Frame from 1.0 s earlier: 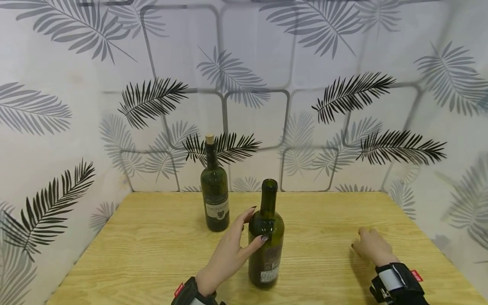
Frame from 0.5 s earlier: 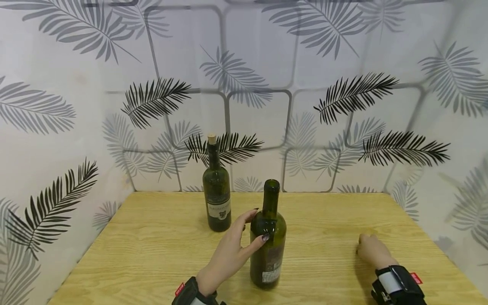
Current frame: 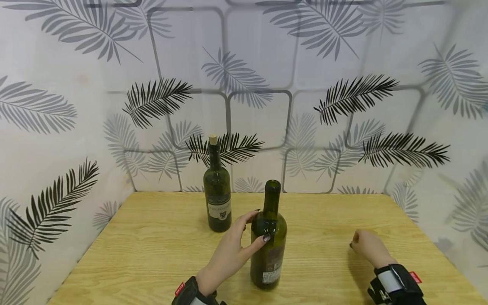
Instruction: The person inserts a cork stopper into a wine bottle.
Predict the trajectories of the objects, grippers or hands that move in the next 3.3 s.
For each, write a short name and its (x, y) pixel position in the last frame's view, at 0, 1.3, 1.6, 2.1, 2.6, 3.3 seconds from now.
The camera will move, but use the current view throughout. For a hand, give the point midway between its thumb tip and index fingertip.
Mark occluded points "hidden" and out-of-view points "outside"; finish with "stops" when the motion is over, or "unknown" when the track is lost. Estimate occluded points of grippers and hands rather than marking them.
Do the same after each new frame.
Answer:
cork stopper: hidden (278, 170) (275, 175) (273, 177) (273, 180) hidden
right hand: (344, 235) (279, 165) (275, 170) (273, 177) (274, 179) unknown

